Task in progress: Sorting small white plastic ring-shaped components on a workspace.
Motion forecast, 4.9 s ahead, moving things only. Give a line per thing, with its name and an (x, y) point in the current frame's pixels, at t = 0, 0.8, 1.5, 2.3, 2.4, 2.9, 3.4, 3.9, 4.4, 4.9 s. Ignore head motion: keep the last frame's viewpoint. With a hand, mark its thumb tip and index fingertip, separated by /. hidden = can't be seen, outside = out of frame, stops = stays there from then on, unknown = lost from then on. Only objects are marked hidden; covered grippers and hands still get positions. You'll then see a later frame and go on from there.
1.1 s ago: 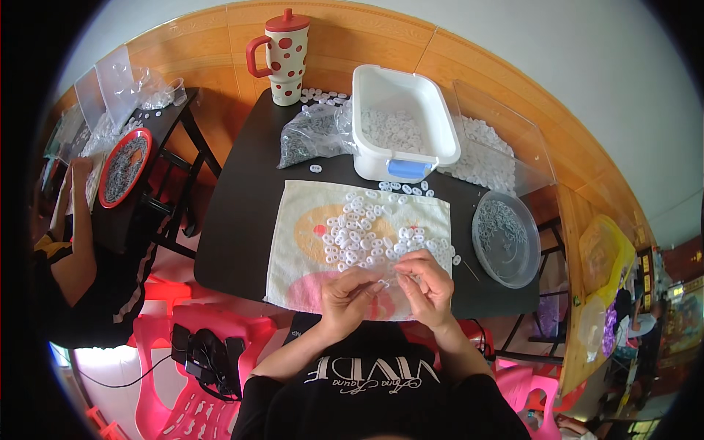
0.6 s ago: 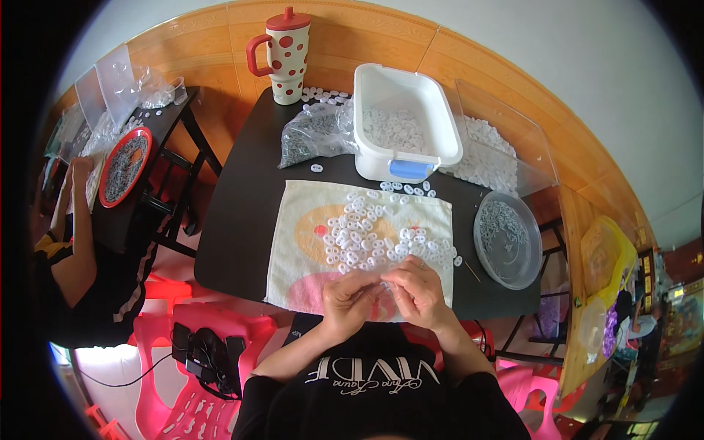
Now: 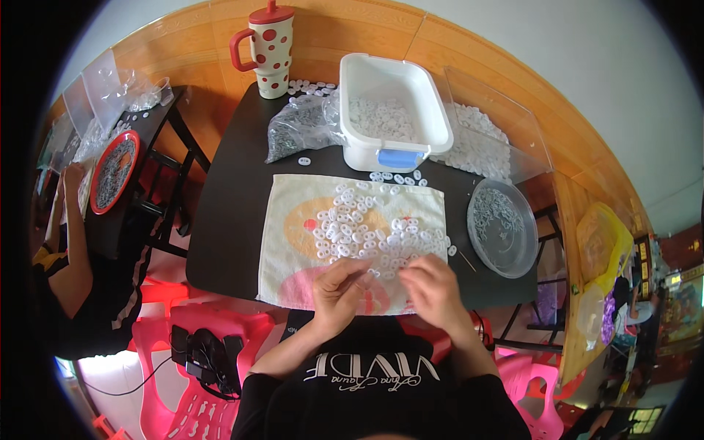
white oval plastic ring piece: hidden hidden (400, 270) (399, 264) (397, 266) (388, 269) (386, 271) (381, 274) hidden hidden
right hand: (410, 278)/(409, 271) (394, 289)/(387, 280) (405, 276)/(399, 264) (403, 266)/(394, 255) (400, 268)/(391, 255) (394, 271)/(389, 263) (394, 272)/(389, 264) (389, 276)/(384, 267) (387, 284)/(379, 273) (382, 293)/(376, 284)

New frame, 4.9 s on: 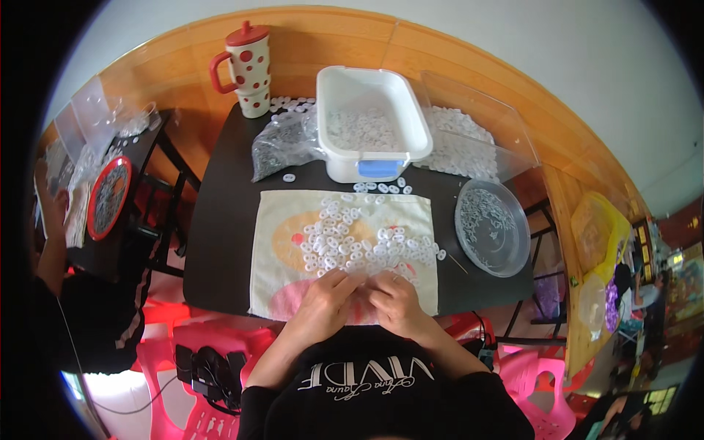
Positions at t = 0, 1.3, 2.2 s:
left hand: (351, 297)/(364, 276) (363, 305)/(375, 278) (360, 309)/(369, 296)
right hand: (373, 301)/(366, 293) (377, 291)/(374, 287) (374, 304)/(374, 306)

